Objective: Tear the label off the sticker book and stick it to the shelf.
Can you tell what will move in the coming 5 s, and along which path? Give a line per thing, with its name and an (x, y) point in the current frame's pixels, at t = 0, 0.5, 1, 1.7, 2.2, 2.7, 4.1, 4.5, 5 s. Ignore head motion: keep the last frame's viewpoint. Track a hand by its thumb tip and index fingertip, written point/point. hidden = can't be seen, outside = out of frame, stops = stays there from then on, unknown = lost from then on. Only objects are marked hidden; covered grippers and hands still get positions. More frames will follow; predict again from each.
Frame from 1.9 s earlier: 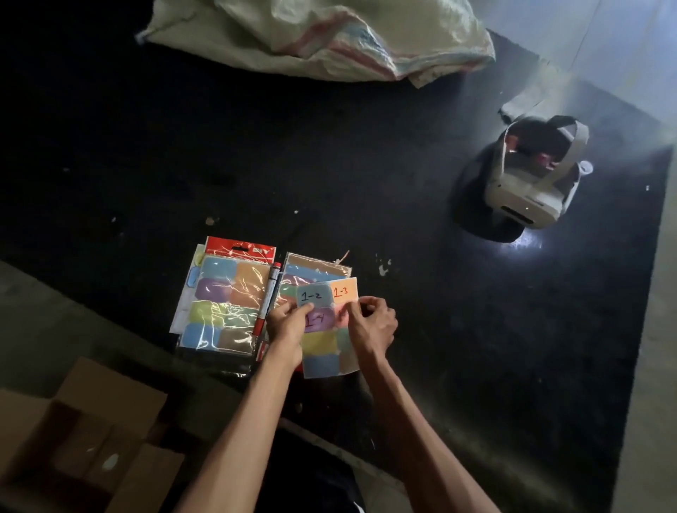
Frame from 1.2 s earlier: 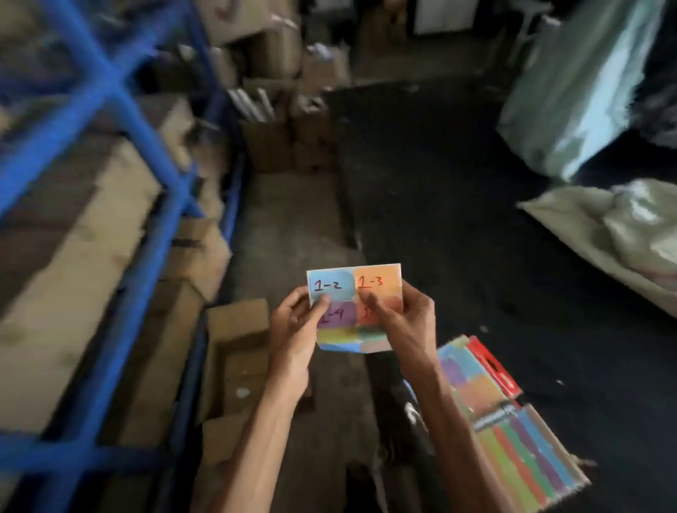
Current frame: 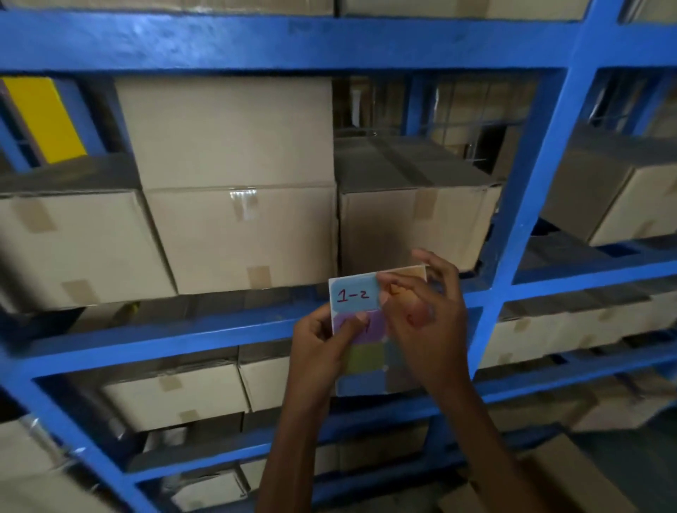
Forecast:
multicolored sticker sheet: (376, 334) (371, 322) (358, 302) (364, 223) (369, 230) (369, 228) (329, 249) (345, 243) (365, 234)
blue label marked 1-2: (353, 294) (354, 282) (357, 256) (373, 45) (380, 41) (376, 46) (368, 49) (374, 50) (374, 50)
purple label marked 1-4: (360, 327) (353, 312) (342, 288) (341, 209) (346, 214) (345, 211) (303, 233) (317, 232) (348, 224)
orange label marked 1-3: (403, 283) hidden hidden (389, 166) (392, 174) (393, 172) (348, 193) (358, 182) (373, 165)
pink label marked 1-5: (439, 322) (406, 304) (375, 285) (388, 203) (392, 210) (393, 207) (351, 227) (367, 218) (385, 204)
left hand: (364, 314)/(364, 306) (362, 301)/(357, 287) (348, 275)/(342, 262) (345, 193)/(343, 183) (349, 199)/(349, 191) (349, 195)/(347, 191) (309, 221)/(309, 214) (315, 213)/(315, 216) (338, 202)/(340, 196)
right hand: (388, 292)/(388, 276) (382, 287)/(385, 285) (374, 243)/(380, 242) (376, 33)/(398, 26) (381, 20)/(403, 35) (381, 28)/(404, 34) (358, 114)/(362, 25) (395, 99)/(406, 40) (368, 210)/(375, 193)

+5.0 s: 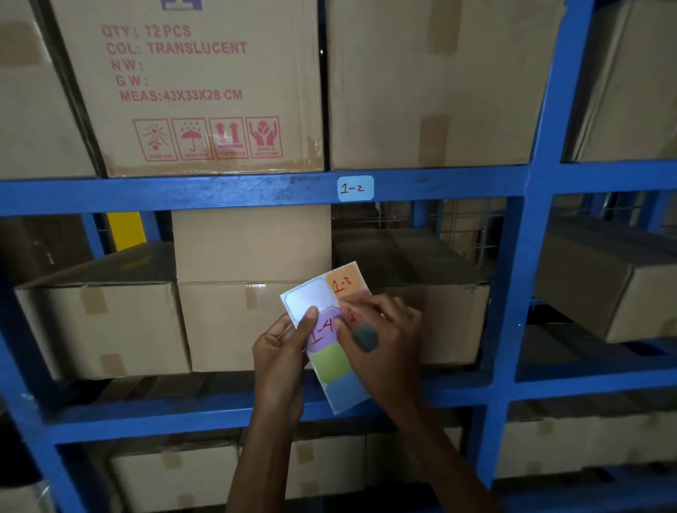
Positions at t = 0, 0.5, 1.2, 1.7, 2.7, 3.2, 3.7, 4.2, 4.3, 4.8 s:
multicolored sticker sheet: (336, 338) (342, 345) (341, 372) (300, 421) (284, 439) (282, 436) (283, 443) (270, 449) (271, 450) (287, 449)
purple label marked 1-4: (323, 329) (329, 338) (354, 389) (371, 405) (352, 411) stops
orange label marked 1-3: (345, 281) (354, 292) (351, 323) (309, 373) (293, 391) (291, 387) (293, 393) (282, 400) (285, 401) (306, 404)
pink label marked 1-5: (354, 313) (358, 329) (362, 349) (317, 400) (302, 418) (300, 415) (302, 421) (290, 429) (292, 430) (309, 433)
left hand: (313, 312)/(317, 305) (321, 316)/(324, 309) (314, 344)/(319, 345) (272, 395)/(273, 396) (257, 414)/(258, 413) (252, 412)/(256, 410) (255, 416)/(256, 416) (243, 423)/(242, 420) (245, 422)/(243, 421) (261, 420)/(265, 418)
right hand: (339, 319)/(348, 302) (345, 329)/(353, 325) (375, 384)/(380, 382) (376, 402)/(384, 398) (356, 408)/(364, 405) (357, 404)/(369, 411) (378, 407)/(385, 414) (319, 468)/(349, 408) (321, 472)/(349, 410) (325, 472)/(353, 409)

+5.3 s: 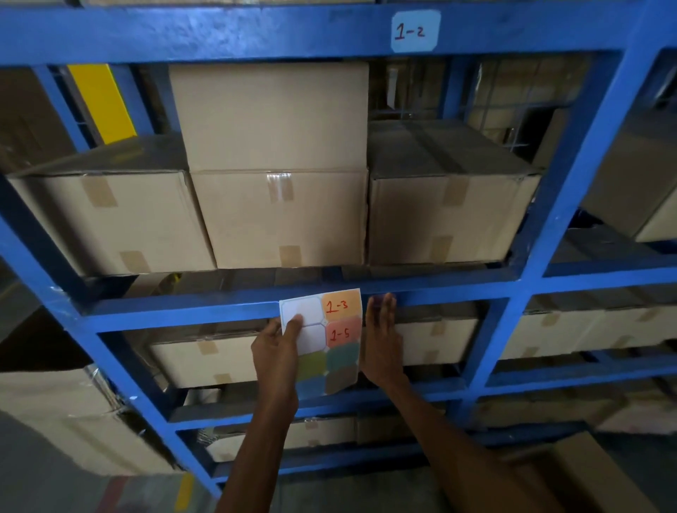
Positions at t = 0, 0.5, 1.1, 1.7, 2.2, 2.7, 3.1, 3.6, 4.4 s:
multicolored sticker sheet: (322, 345) (372, 333) (608, 290) outside outside outside outside outside (674, 282)
orange label marked 1-3: (341, 305) (397, 291) (654, 250) outside outside outside outside outside outside
pink label marked 1-5: (343, 333) (395, 321) (644, 285) outside outside outside outside outside outside
left hand: (297, 315)/(301, 316) (349, 295)/(351, 294) (617, 265)/(591, 252) outside outside outside outside outside/(673, 235) outside/(672, 240)
right hand: (348, 348)/(378, 298) (440, 299)/(423, 289) outside outside outside outside outside outside outside

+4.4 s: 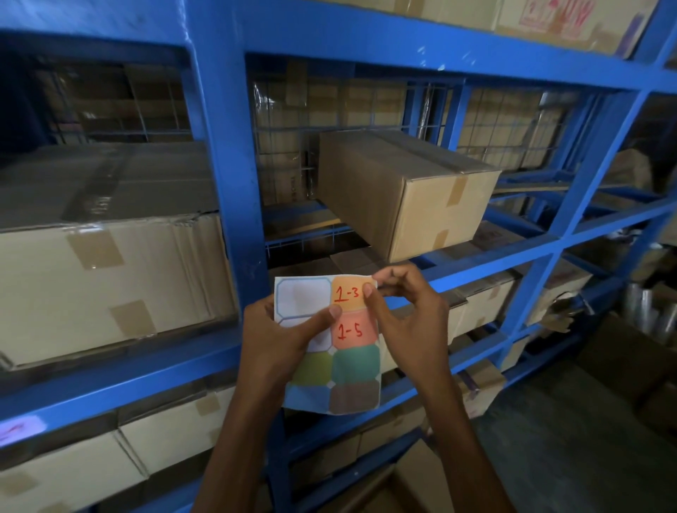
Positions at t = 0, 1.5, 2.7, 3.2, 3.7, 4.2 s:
multicolored sticker sheet: (330, 347) (372, 290) (409, 188) (401, 191) (382, 201) (351, 213)
orange label marked 1-3: (352, 293) (446, 212) (453, 41) (447, 47) stops
pink label marked 1-5: (354, 330) (398, 277) (431, 173) (424, 175) (404, 185) (371, 193)
left hand: (340, 310)/(318, 294) (380, 253)/(368, 239) (419, 152)/(409, 140) (408, 161)/(403, 146) (391, 169)/(382, 155) (355, 178)/(340, 163)
right hand: (370, 282)/(379, 280) (443, 215)/(463, 202) (438, 47)/(462, 35) (450, 45)/(471, 34) (463, 61)/(486, 18) (402, 121)/(436, 36)

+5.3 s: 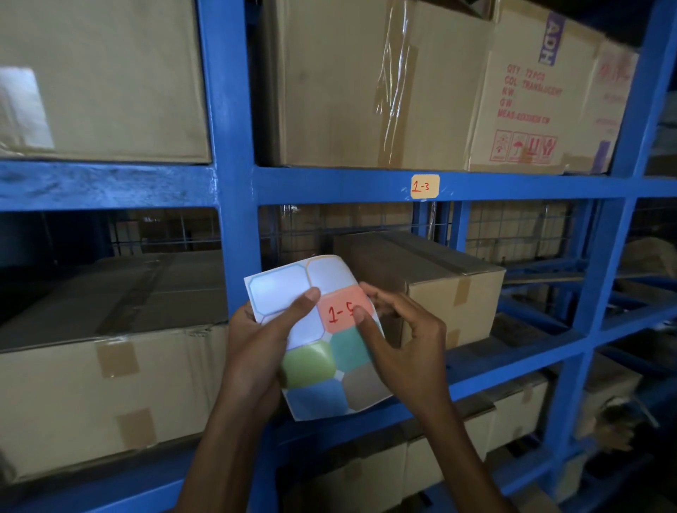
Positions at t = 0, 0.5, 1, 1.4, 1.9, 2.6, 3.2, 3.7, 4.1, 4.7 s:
multicolored sticker sheet: (323, 336) (318, 347) (314, 366) (337, 401) (376, 420) (371, 419) (356, 420) (362, 424) (352, 431) (348, 451)
pink label marked 1-5: (345, 309) (344, 321) (365, 364) (426, 386) (435, 410) (440, 400) stops
left hand: (317, 298)/(307, 284) (316, 309)/(304, 294) (309, 329)/(297, 320) (333, 365)/(322, 359) (375, 388)/(364, 378) (372, 387)/(358, 377) (356, 386)/(344, 378) (362, 392)/(349, 386) (351, 397)/(338, 390) (350, 419)/(339, 407)
right hand: (360, 311)/(364, 283) (365, 320)/(370, 304) (379, 354)/(383, 355) (431, 386)/(442, 384) (439, 408)/(446, 403) (442, 399)/(447, 394) (439, 401)/(447, 395) (437, 414)/(449, 393) (417, 436)/(440, 399) (409, 422)/(411, 403)

